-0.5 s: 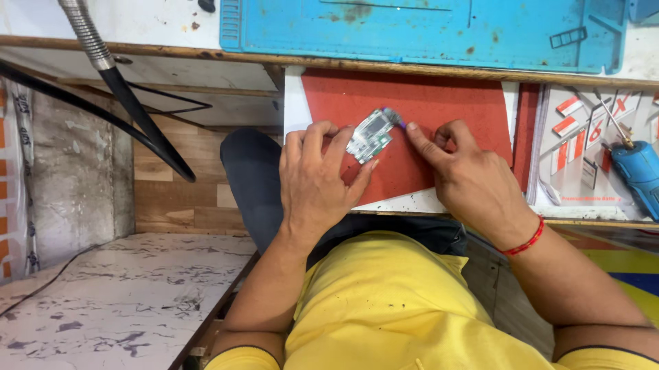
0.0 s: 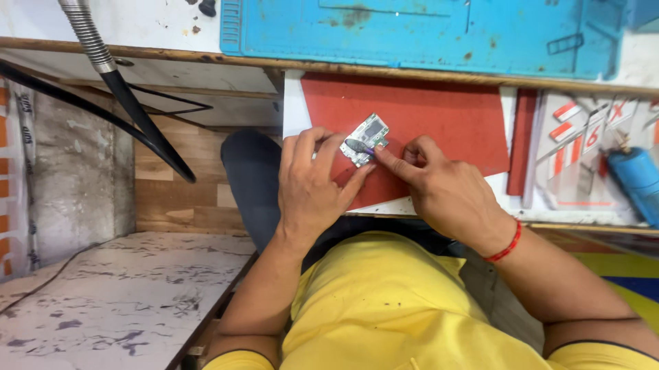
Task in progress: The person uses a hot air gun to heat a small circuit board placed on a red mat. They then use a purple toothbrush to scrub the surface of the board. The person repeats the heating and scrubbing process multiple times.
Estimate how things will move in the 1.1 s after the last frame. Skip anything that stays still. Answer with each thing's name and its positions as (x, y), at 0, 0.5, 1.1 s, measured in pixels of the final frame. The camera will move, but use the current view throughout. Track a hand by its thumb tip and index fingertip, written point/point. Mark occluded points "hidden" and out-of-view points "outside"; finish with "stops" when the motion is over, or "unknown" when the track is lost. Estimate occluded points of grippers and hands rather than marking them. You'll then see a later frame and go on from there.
small circuit board: (364, 140) (366, 145) (378, 153)
left hand: (367, 167)/(343, 135) (371, 174)/(349, 141) (377, 182)/(361, 135)
right hand: (422, 168)/(388, 137) (427, 184)/(394, 146) (428, 190)/(400, 152)

